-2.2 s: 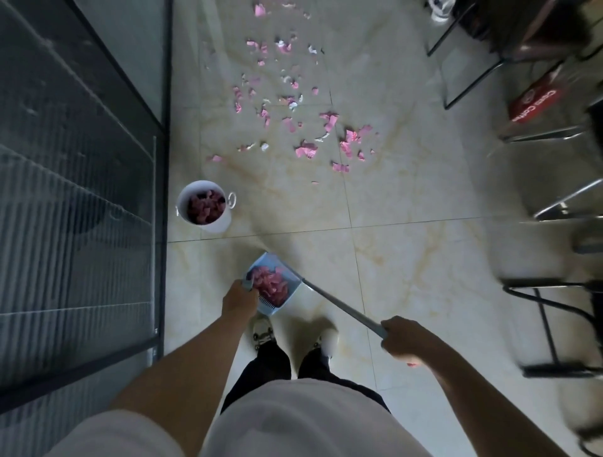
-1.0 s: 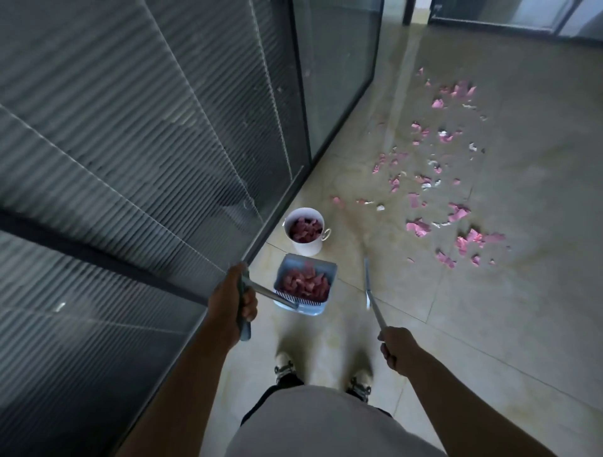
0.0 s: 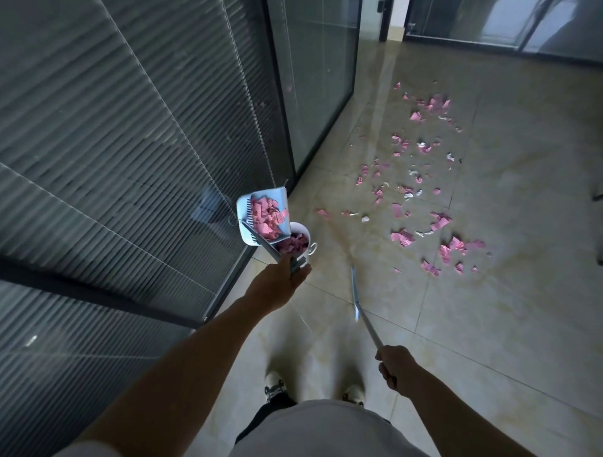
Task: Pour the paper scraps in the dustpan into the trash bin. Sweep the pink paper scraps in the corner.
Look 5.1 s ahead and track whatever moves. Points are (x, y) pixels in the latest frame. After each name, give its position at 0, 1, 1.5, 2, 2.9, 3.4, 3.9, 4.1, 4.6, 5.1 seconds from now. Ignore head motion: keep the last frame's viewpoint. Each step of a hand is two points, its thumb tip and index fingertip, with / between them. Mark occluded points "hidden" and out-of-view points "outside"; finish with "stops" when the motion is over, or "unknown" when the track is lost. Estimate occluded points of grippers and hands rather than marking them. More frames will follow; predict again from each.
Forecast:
blue long-handled dustpan: (264, 218) (260, 218) (275, 208) (273, 196) (192, 245) (222, 287) (248, 315) (221, 318) (213, 316) (281, 295)
blue broom: (361, 310) (361, 312) (363, 315) (350, 316) (255, 288) (287, 301) (304, 300) (275, 296) (270, 287) (353, 274)
bunch of pink paper scraps: (268, 217) (290, 242) stops
left hand: (308, 265)/(295, 261) (308, 308)/(295, 294) (311, 318)/(300, 299) (309, 321)/(299, 292) (220, 307)/(215, 299) (219, 294)/(222, 310) (220, 302)/(229, 322) (198, 304)/(204, 320) (195, 290)/(205, 307) (264, 267)/(270, 287)
right hand: (381, 363)/(379, 365) (383, 370)/(383, 372) (386, 375)/(385, 376) (380, 356)/(377, 359) (290, 307)/(295, 314) (340, 319)/(340, 327) (355, 313)/(358, 313) (321, 301)/(324, 302) (326, 295)/(332, 297) (411, 300)/(414, 299)

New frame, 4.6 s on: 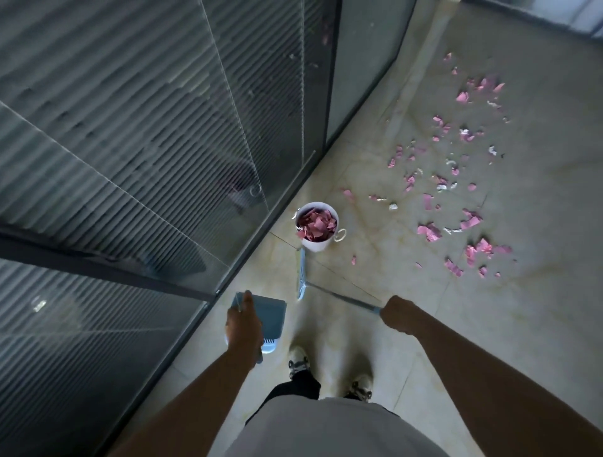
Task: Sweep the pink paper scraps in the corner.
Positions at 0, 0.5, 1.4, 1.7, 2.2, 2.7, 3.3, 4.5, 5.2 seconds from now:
blue long-handled dustpan: (264, 320) (343, 308) (499, 239) (503, 209) (489, 185) (496, 182) (503, 192) (539, 199) (549, 206)
blue broom: (323, 290) (419, 290) (584, 255) outside (568, 182) (558, 194) (565, 185) outside outside
bunch of pink paper scraps: (464, 239) (464, 239) (464, 239) (464, 239) (464, 239) (529, 184) (550, 188) (574, 200) (551, 206)
left hand: (246, 290)/(252, 306) (326, 273)/(330, 296) (473, 232)/(474, 237) (485, 199)/(478, 210) (469, 185)/(463, 189) (476, 191)/(469, 192) (479, 192)/(470, 196) (524, 195)/(513, 197) (529, 202)/(519, 203)
right hand: (391, 312)/(393, 313) (492, 336)/(490, 332) outside outside (598, 220)/(598, 228) outside outside outside outside

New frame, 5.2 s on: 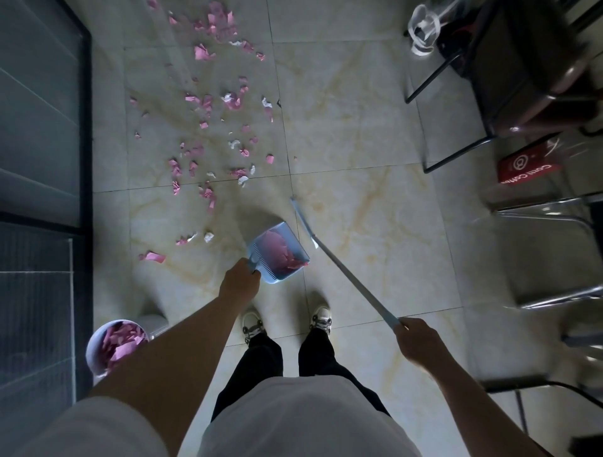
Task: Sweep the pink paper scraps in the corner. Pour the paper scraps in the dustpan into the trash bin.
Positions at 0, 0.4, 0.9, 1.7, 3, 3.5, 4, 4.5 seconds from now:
blue long-handled dustpan: (278, 253) (277, 262) (277, 264) (268, 338) outside outside outside outside
blue broom: (333, 258) (342, 267) (330, 273) (343, 281) (290, 352) (285, 347) (282, 343) (280, 339)
bunch of pink paper scraps: (280, 253) (278, 260) (278, 262) (268, 332) outside outside outside (112, 357)
left hand: (253, 271)/(249, 270) (250, 289)/(248, 287) (255, 289)/(253, 285) (244, 368)/(237, 371) outside outside outside outside
right hand: (399, 324)/(396, 335) (380, 329)/(382, 332) (392, 336)/(391, 352) (379, 321)/(379, 330) (332, 361)/(334, 375) (337, 358)/(335, 366) (338, 356)/(333, 361) (335, 353)/(332, 361)

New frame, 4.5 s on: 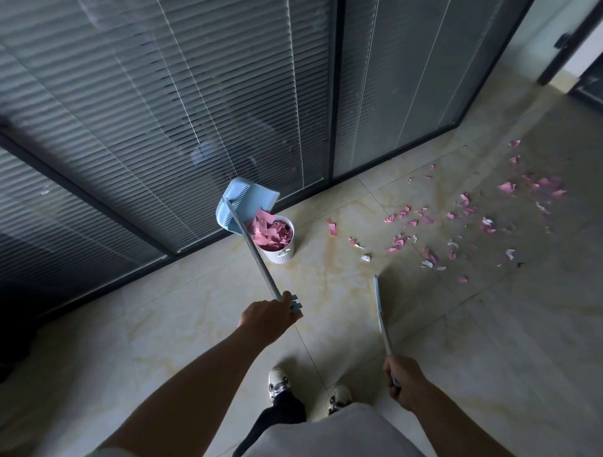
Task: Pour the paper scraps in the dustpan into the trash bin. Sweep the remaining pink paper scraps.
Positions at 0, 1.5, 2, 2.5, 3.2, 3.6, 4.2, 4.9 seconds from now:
blue long-handled dustpan: (245, 206) (253, 203) (269, 202) (279, 184) (367, 138) (379, 148) (402, 140) (413, 140)
blue broom: (381, 319) (369, 317) (361, 305) (320, 277) (363, 204) (401, 201) (466, 190) (464, 158)
bunch of pink and white paper scraps: (414, 238) (414, 238) (414, 238) (414, 238) (414, 238) (414, 238) (461, 184) (472, 181)
left hand: (299, 311)/(286, 295) (315, 309)/(297, 291) (323, 277)/(304, 263) (295, 249)/(288, 231) (355, 175)/(340, 171) (371, 163)/(366, 165) (397, 141)/(386, 147) (406, 132)/(394, 141)
right hand: (390, 375)/(387, 372) (384, 373)/(381, 372) (374, 356)/(373, 362) (349, 325)/(350, 333) (383, 237)/(386, 237) (442, 232)/(446, 234) (501, 228)/(499, 231) (485, 190)/(487, 188)

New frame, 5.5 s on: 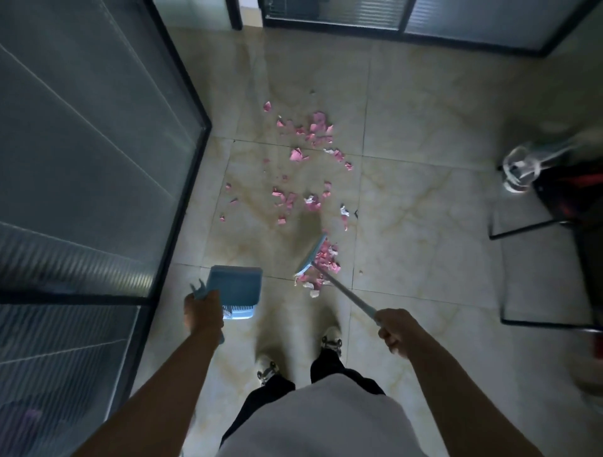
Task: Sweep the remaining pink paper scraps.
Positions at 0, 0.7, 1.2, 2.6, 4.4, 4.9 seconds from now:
blue long-handled dustpan: (233, 292) (268, 284) (277, 304) (272, 298) (269, 268) (285, 219)
blue broom: (330, 278) (393, 220) (375, 272) (328, 317) (357, 201) (354, 151)
bunch of pink and white paper scraps: (323, 265) (334, 257) (324, 266) (280, 291) (268, 271) (280, 231)
left hand: (214, 294)/(210, 297) (229, 303)/(228, 302) (237, 317)/(234, 312) (250, 310)/(246, 304) (248, 288)/(243, 288) (256, 240)/(252, 243)
right hand: (381, 322)/(378, 328) (416, 258)/(418, 263) (439, 329)/(438, 327) (389, 392)/(389, 413) (391, 239)/(391, 248) (378, 175)/(380, 177)

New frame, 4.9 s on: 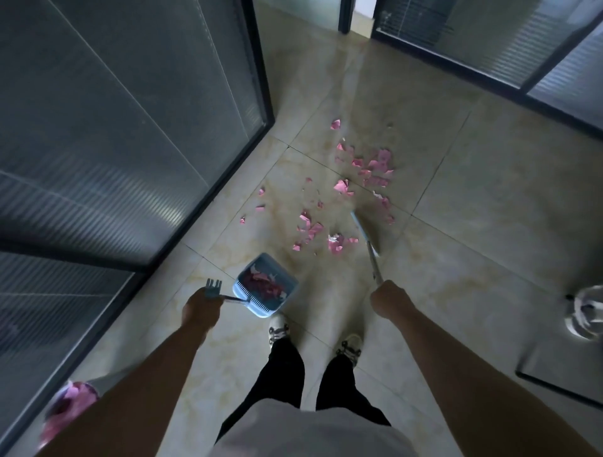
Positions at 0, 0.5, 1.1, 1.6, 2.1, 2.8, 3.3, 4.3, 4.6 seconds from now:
blue long-handled dustpan: (265, 285) (246, 264) (237, 241) (240, 248) (245, 246) (210, 266) (191, 293) (258, 292) (267, 287)
blue broom: (370, 249) (312, 247) (300, 151) (311, 181) (291, 200) (241, 178) (281, 238) (320, 289) (302, 301)
bunch of pink and white paper scraps: (265, 284) (246, 262) (237, 239) (240, 247) (244, 245) (211, 266) (192, 292) (257, 292) (268, 282)
bunch of pink and white paper scraps: (321, 236) (300, 242) (293, 238) (293, 238) (293, 238) (293, 238) (283, 255) (295, 263) (283, 275)
left hand: (221, 299)/(217, 299) (216, 273)/(211, 272) (208, 266)/(205, 266) (208, 275)/(204, 276) (213, 273)/(211, 273) (185, 314)/(182, 313) (164, 312)/(163, 309) (226, 302)/(227, 299) (237, 300)/(235, 300)
right hand: (383, 293)/(387, 291) (360, 291)/(362, 299) (337, 171)/(346, 179) (351, 214)/(358, 219) (340, 224)/(346, 234) (292, 198)/(295, 200) (365, 250)/(358, 243) (349, 350)/(355, 345) (346, 358)/(350, 355)

